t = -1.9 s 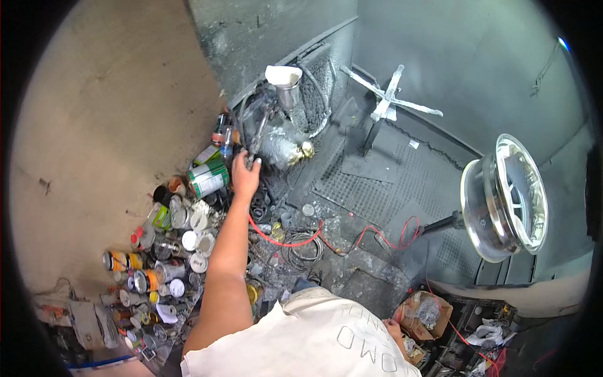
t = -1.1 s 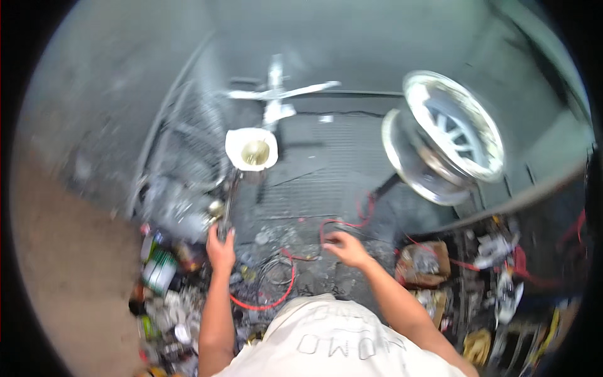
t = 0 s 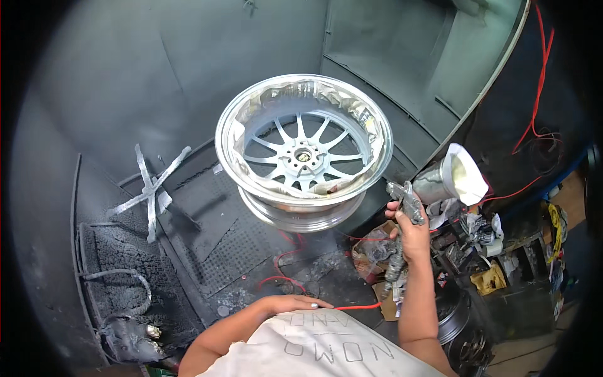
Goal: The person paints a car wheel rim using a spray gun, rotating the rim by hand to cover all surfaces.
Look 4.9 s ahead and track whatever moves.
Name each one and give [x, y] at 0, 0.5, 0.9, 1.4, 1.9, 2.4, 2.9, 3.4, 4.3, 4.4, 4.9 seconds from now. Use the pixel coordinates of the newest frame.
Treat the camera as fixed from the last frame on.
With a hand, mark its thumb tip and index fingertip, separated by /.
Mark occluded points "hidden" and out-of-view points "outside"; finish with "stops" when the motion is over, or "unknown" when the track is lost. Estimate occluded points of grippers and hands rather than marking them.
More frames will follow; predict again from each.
spray gun with paper-lined paint cup: [415, 200] [371, 131] [343, 149] [356, 120] [380, 165] [388, 156] [383, 137] [364, 161] [359, 143] [372, 139] [356, 146]
left hand: [318, 309]/[330, 309] [291, 272]/[299, 277] [264, 257]/[271, 260] [243, 222]/[284, 228] [381, 245]/[373, 243] [386, 234]/[375, 232] [299, 258]/[309, 253] [291, 239]/[297, 240] [236, 215]/[242, 213] [236, 204]/[242, 203] [254, 217]/[264, 219]
right hand: [398, 214]/[405, 192] [358, 143]/[359, 133] [333, 169]/[333, 159] [339, 136]/[348, 124] [363, 179]/[364, 158] [366, 165]/[371, 145] [370, 153]/[374, 142] [351, 179]/[354, 170] [345, 163]/[347, 149] [360, 159]/[361, 147] [346, 165]/[345, 152]

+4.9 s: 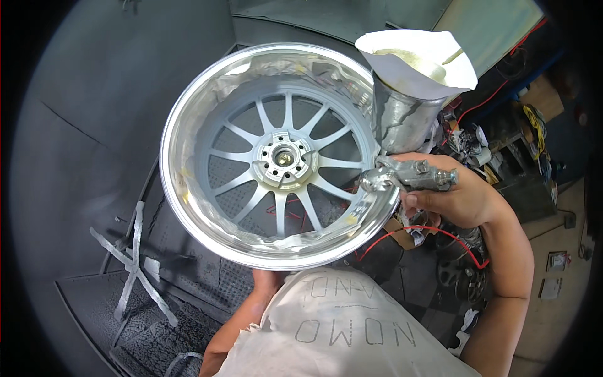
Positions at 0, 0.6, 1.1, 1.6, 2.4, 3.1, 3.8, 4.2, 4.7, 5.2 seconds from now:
spray gun with paper-lined paint cup: [405, 160] [422, 123] [421, 158] [439, 134] [420, 157] [410, 170] [399, 187] [401, 159] [404, 184] [409, 167]
left hand: [266, 247]/[274, 240] [201, 215]/[212, 205] [254, 239]/[259, 232] [215, 219]/[224, 211] [220, 210]/[227, 205] [252, 232]/[257, 229] [282, 250]/[290, 250] [246, 229]/[254, 228] [267, 240]/[275, 234] [296, 248]/[297, 244]
right hand: [408, 197]/[388, 168] [418, 156]/[402, 128] [421, 196]/[401, 165] [436, 166]/[421, 135] [401, 194]/[394, 155] [399, 212]/[385, 171] [393, 231]/[374, 191] [389, 192]/[382, 156] [391, 220]/[383, 177] [394, 200]/[390, 162]

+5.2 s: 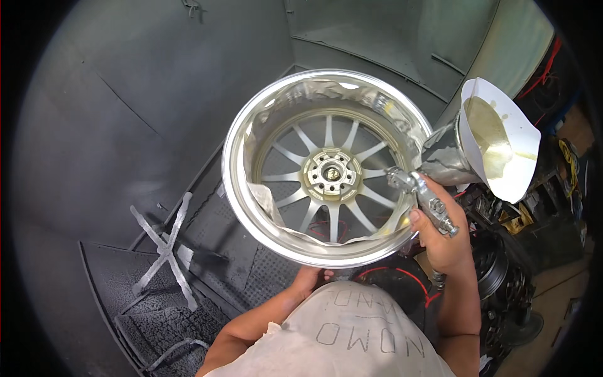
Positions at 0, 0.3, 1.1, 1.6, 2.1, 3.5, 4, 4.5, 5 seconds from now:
spray gun with paper-lined paint cup: [432, 187] [461, 182] [461, 182] [483, 192] [497, 173] [518, 125] [522, 116] [526, 113] [529, 117]
alloy car wheel rim: [331, 172] [333, 171] [352, 168] [368, 168] [380, 158] [404, 134] [406, 132] [415, 128] [420, 126]
left hand: [327, 260]/[329, 257] [319, 260]/[323, 258] [290, 229]/[297, 225] [349, 255]/[352, 254] [327, 220]/[332, 215] [392, 211]/[393, 211] [363, 194]/[366, 188] [403, 201]/[404, 198] [373, 174]/[378, 173]
right hand: [415, 214]/[416, 182] [451, 207]/[449, 174] [452, 212]/[445, 177] [477, 221]/[472, 191] [496, 198]/[484, 172] [523, 144]/[509, 127] [524, 135]/[512, 121] [527, 128]/[516, 113] [534, 133]/[522, 119]

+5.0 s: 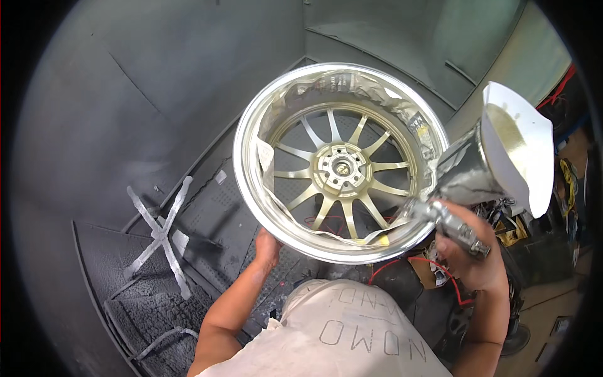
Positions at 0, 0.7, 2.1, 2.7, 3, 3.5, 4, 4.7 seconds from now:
spray gun with paper-lined paint cup: [450, 209] [475, 185] [494, 149] [490, 162] [471, 149] [473, 163] [484, 163] [510, 171]
alloy car wheel rim: [342, 167] [350, 160] [348, 153] [342, 154] [338, 154] [335, 158] [346, 160] [377, 162]
left hand: [271, 222]/[282, 219] [328, 267]/[334, 264] [329, 262]/[334, 261] [283, 223]/[287, 218] [326, 256]/[330, 256] [276, 224]/[282, 220] [328, 259]/[332, 257] [336, 246]/[340, 245]
right hand: [439, 244]/[437, 208] [464, 223]/[461, 185] [488, 179]/[477, 150] [479, 202]/[467, 158] [463, 182]/[455, 146] [464, 197]/[454, 158] [474, 195]/[469, 164] [505, 194]/[500, 167]

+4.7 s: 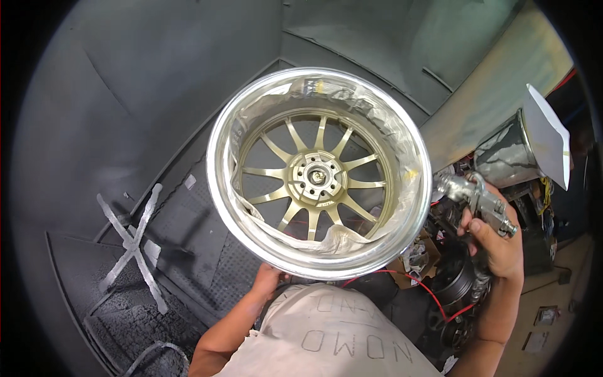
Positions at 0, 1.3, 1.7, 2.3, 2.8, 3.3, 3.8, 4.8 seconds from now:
spray gun with paper-lined paint cup: [482, 188] [371, 275] [332, 287] outside outside outside stops
alloy car wheel rim: [318, 175] [319, 177] [319, 177] [319, 177] [319, 177] [319, 177] [319, 177] [328, 158]
left hand: [287, 262]/[291, 261] [309, 327]/[305, 322] outside outside/[351, 376] outside outside [255, 369]/[255, 362] [326, 49]/[309, 51]
right hand: [473, 220]/[470, 181] [371, 292]/[368, 279] [344, 304]/[332, 297] outside outside outside [300, 312]/[294, 319] [337, 229]/[314, 246]

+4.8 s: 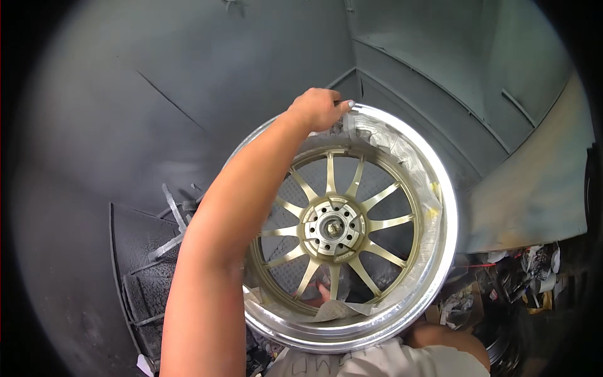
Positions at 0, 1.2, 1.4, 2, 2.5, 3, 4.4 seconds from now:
spray gun with paper-lined paint cup: [148, 368] [148, 368] [148, 368] [148, 368] [148, 368] outside [442, 337]
alloy car wheel rim: [334, 227] [327, 266] [334, 251] [336, 242] stops
left hand: [350, 102]/[337, 101] [268, 260]/[275, 251] [294, 249]/[301, 244] [299, 278]/[304, 275] [262, 372]/[259, 369] outside outside/[400, 358]
right hand: [348, 281]/[323, 289] [451, 234]/[431, 213] [419, 215]/[413, 203] [419, 203]/[405, 201] [347, 311]/[352, 309] [294, 327]/[298, 319] [430, 327]/[438, 305]

